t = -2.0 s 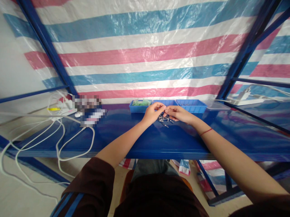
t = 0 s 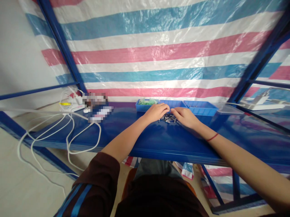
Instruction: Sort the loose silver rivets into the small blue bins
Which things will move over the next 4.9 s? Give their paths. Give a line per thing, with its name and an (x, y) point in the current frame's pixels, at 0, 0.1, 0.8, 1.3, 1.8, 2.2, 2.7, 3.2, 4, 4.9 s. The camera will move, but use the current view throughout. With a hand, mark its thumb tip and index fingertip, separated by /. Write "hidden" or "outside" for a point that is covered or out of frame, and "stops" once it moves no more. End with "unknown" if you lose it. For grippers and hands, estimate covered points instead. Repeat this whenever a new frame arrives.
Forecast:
silver rivet: hidden (170, 110) (172, 110) (172, 107) (178, 104) (198, 100) hidden hidden hidden hidden
silver rivet: hidden hidden hidden hidden hidden hidden (177, 116) (175, 113) (172, 109) (195, 98)
left hand: (168, 110)/(169, 112) (169, 110)/(170, 109) (171, 108)/(171, 108) (170, 107)/(170, 107) (170, 109)/(170, 108) (170, 118)/(172, 117) (170, 120)/(172, 118) (175, 116)/(173, 119) (173, 112)/(172, 112) (174, 115)/(173, 114)
right hand: (171, 110)/(174, 117) (169, 112)/(173, 119) (168, 112)/(171, 118) (171, 109)/(174, 110) (178, 103)/(182, 109) (198, 101)/(201, 100) (180, 117)/(178, 118) (176, 113)/(175, 113) (174, 111)/(172, 109) (199, 98)/(195, 102)

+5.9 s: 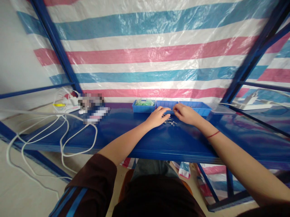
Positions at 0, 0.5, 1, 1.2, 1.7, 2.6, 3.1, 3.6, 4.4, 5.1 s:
silver rivet: (173, 110) (167, 111) (168, 110) (168, 110) (167, 109) (188, 106) hidden hidden hidden hidden
left hand: (169, 115)/(171, 111) (167, 113)/(167, 114) (169, 114)/(168, 114) (168, 112)/(169, 113) (168, 111)/(168, 112) (171, 123)/(172, 120) (170, 122)/(169, 122) (168, 113)/(168, 110) (169, 109)/(169, 108) (168, 109)/(169, 108)
right hand: (174, 111)/(172, 112) (168, 112)/(167, 111) (169, 110)/(168, 111) (168, 110)/(168, 110) (168, 110)/(167, 110) (190, 99)/(189, 104) (173, 107)/(175, 113) (169, 113)/(172, 118) (169, 114)/(170, 116) (171, 109)/(172, 108)

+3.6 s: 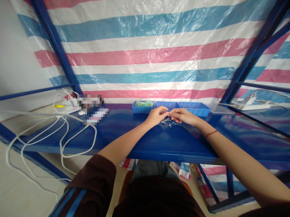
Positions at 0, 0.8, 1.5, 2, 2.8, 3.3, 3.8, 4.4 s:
silver rivet: (169, 113) (168, 112) (171, 109) (194, 102) hidden hidden hidden hidden
left hand: (168, 113)/(168, 111) (169, 109)/(169, 109) (168, 110)/(169, 109) (171, 121)/(173, 120) (169, 125)/(170, 126) (168, 113)/(170, 114) (169, 111)/(170, 112) (168, 112)/(166, 111)
right hand: (169, 113)/(172, 118) (168, 114)/(170, 117) (171, 109)/(172, 109) (194, 98)/(194, 103) (182, 103)/(182, 106) (171, 114)/(169, 113) (171, 109)/(169, 111) (170, 110)/(168, 110)

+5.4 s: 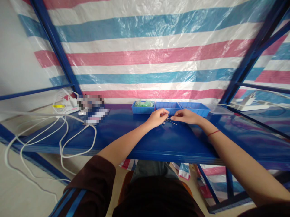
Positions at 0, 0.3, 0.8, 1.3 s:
silver rivet: hidden (172, 121) (171, 113) (168, 113)
right hand: (172, 119)/(176, 120) (173, 123)/(174, 124) (173, 115)/(172, 115) (169, 112)/(168, 113)

